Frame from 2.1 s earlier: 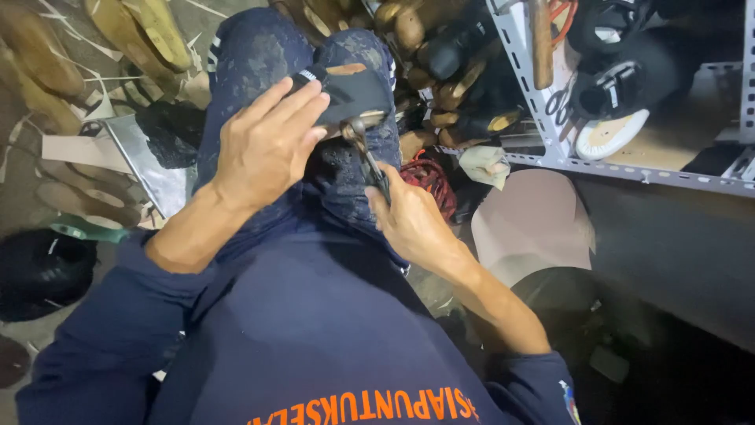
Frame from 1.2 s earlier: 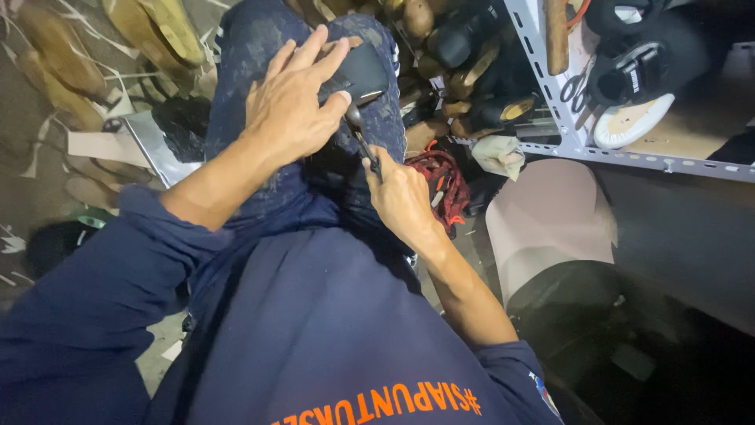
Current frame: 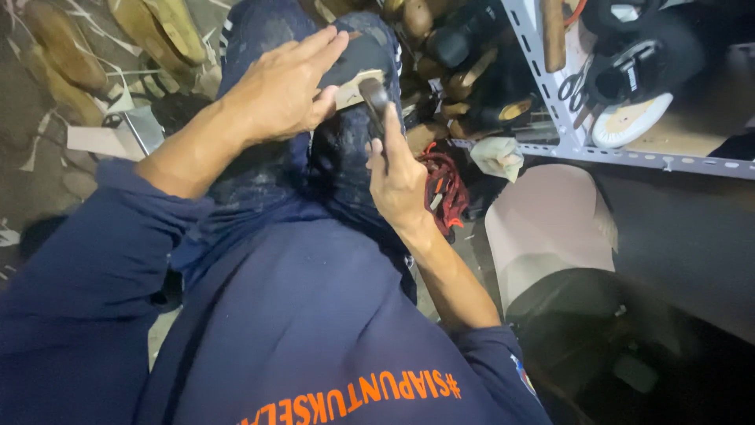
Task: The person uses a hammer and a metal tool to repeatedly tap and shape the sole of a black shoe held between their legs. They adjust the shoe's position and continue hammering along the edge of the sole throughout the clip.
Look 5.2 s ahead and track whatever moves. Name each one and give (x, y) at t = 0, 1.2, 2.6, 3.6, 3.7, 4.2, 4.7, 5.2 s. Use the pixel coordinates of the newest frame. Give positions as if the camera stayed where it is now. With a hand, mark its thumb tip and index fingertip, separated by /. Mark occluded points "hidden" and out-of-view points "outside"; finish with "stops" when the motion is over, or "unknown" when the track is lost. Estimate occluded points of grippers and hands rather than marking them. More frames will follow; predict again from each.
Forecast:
black shoe on wooden last: (348, 61) (315, 84) (324, 76) (328, 89) (326, 85) (330, 80) (334, 87) (336, 87)
metal pincers: (376, 112) (364, 147) (358, 145) (361, 145) (360, 142) (357, 148) (366, 146) (358, 152)
left hand: (333, 92)/(344, 34) (300, 124)/(297, 88) (309, 104)/(306, 59) (313, 115)/(316, 83) (310, 109)/(313, 79) (317, 111)/(320, 71) (317, 116)/(323, 81) (320, 118)/(327, 80)
right hand: (378, 145)/(391, 112) (373, 173)/(374, 148) (362, 160)/(381, 164) (371, 168)/(378, 157) (371, 164)/(376, 151) (364, 165)/(386, 174) (373, 166)/(397, 172) (362, 169)/(368, 161)

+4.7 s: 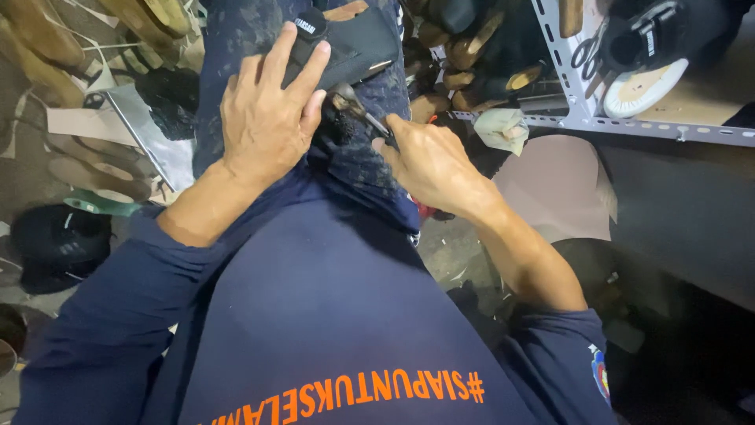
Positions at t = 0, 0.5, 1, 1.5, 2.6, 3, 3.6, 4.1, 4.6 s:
black shoe on wooden last: (335, 54) (338, 55) (329, 36) (322, 68) (303, 58) (320, 68) (320, 13) (323, 19) (305, 16)
metal pincers: (369, 120) (359, 126) (366, 183) (364, 199) (364, 199) (364, 199) (367, 186) (393, 157) (414, 79)
wooden-handled hammer: (571, 18) (571, 18) (571, 18) outside (329, 81) outside outside stops
left hand: (317, 89)/(323, 48) (322, 91)/(329, 47) (321, 63)/(318, 18) (307, 64)/(311, 42) (310, 85)/outside (322, 124)/(310, 50) (297, 64)/outside (315, 51)/(300, 23) (281, 55)/(272, 39)
right hand: (378, 142)/(404, 148) (365, 145)/(371, 136) (366, 186)/(383, 188) outside (326, 99)/(334, 72) outside (385, 183)/(395, 175) (381, 189)/(372, 176) (389, 117)/(386, 108)

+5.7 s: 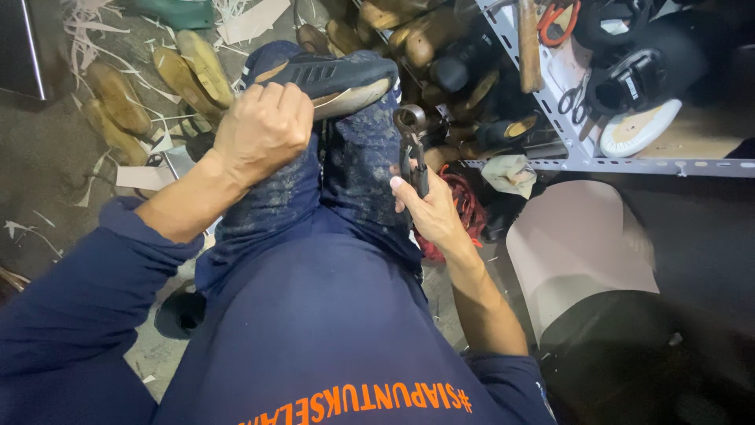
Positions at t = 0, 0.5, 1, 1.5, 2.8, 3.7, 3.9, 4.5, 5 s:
black shoe on wooden last: (321, 83) (326, 89) (315, 99) (325, 100) (322, 61) (334, 77) (336, 81) (318, 89) (343, 127)
metal pincers: (413, 151) (354, 164) (351, 165) (350, 163) (352, 127) (354, 90) (357, 90) (414, 143) (367, 219)
left hand: (298, 105)/(291, 114) (292, 111)/(294, 125) (312, 130)/(306, 146) (307, 136)/(313, 92) (312, 84)/(314, 38) unknown
right hand: (393, 179)/(390, 175) (354, 189)/(355, 169) (356, 194)/(365, 187) (363, 188)/(372, 194) (365, 150)/(378, 146) (365, 132)/(365, 92) (371, 131)/(373, 93) (404, 162)/(404, 161) (400, 172)/(398, 157)

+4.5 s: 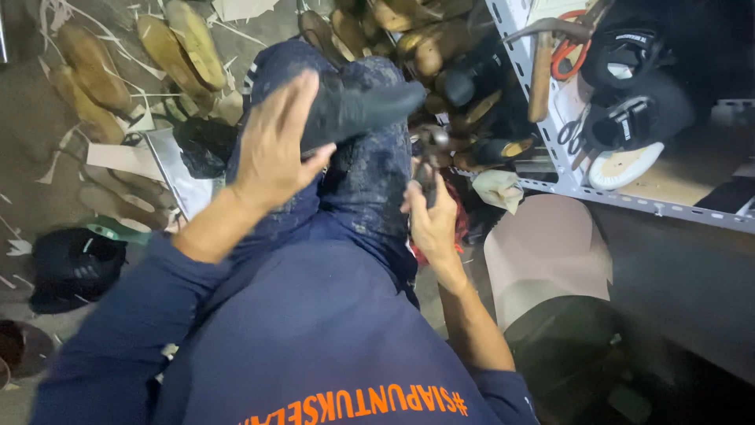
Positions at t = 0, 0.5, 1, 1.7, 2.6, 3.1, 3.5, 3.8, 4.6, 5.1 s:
black shoe on wooden last: (342, 109) (364, 149) (346, 168) (354, 154) (348, 161) (324, 122) (347, 117) (350, 114) (357, 109) (342, 120)
metal pincers: (427, 168) (376, 239) (376, 239) (376, 239) (376, 239) (368, 236) (407, 214) (413, 148) (389, 180) (386, 184)
left hand: (333, 142)/(316, 77) (341, 188)/(341, 154) (333, 180)/(352, 173) (332, 179)/(347, 160) (336, 180)/(342, 155) (292, 120)/(289, 92) (346, 144)/(338, 123) (345, 123)/(331, 134) (335, 126)/(331, 122) (338, 141)/(340, 160)
right hand: (413, 183)/(412, 181) (415, 198)/(413, 182) (353, 159)/(355, 155) (348, 129)/(344, 127) (348, 133)/(347, 134) (391, 228)/(406, 219) (395, 246)/(395, 249) (392, 178)/(402, 173) (386, 201)/(389, 213) (386, 210)/(388, 191)

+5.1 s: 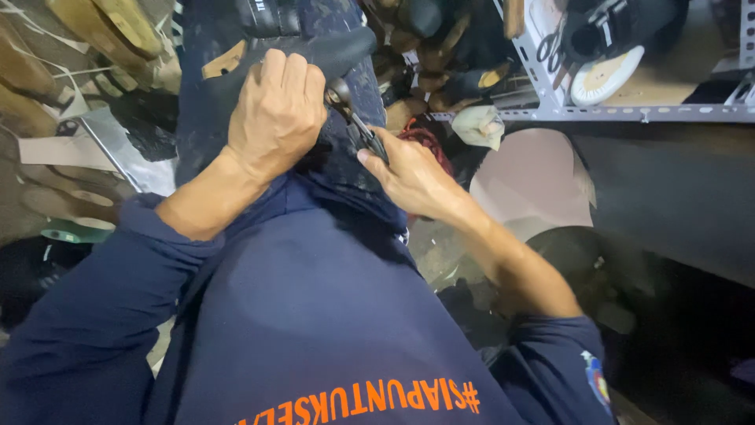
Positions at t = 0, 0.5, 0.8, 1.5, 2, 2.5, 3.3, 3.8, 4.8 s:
black shoe on wooden last: (295, 50) (295, 55) (304, 46) (315, 55) (303, 50) (303, 49) (306, 48) (308, 47) hidden
metal pincers: (359, 124) (366, 126) (359, 103) (372, 125) (360, 106) (358, 110) (355, 102) (352, 104) (362, 106)
left hand: (295, 76)/(301, 101) (306, 83)/(302, 99) (298, 86)/(292, 33) (298, 87)/(321, 72) (289, 92)/(294, 42) (296, 103)/(292, 19) unknown
right hand: (363, 154)/(363, 135) (373, 147)/(402, 157) (366, 127)/(376, 124) (407, 159)/(399, 130) (384, 142)/(385, 113) (376, 144)/(386, 128) (368, 123)/(380, 116) (357, 128)/(369, 113) (375, 125)/(380, 112)

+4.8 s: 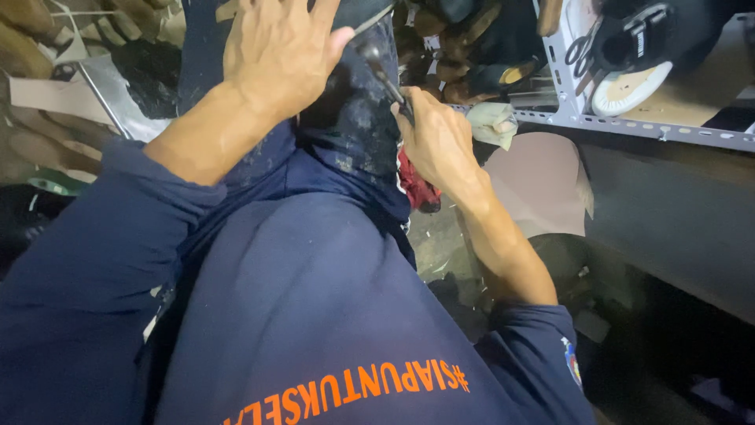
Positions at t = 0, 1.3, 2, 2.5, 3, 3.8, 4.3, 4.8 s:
black shoe on wooden last: hidden (358, 0) (359, 5) (342, 23) (327, 13) outside (324, 4) outside
metal pincers: (387, 85) (382, 160) (382, 160) (382, 160) (382, 160) (382, 160) (379, 148) (382, 148)
wooden-handled hammer: (550, 17) (550, 17) (474, 36) (422, 50) (443, 18) outside stops
right hand: (398, 107)/(403, 94) (470, 57)/(475, 47) (464, 51)/(457, 33) (405, 52)/(406, 53) (421, 33)/(416, 43) (483, 34)/(494, 1) (408, 149)/(420, 142) outside

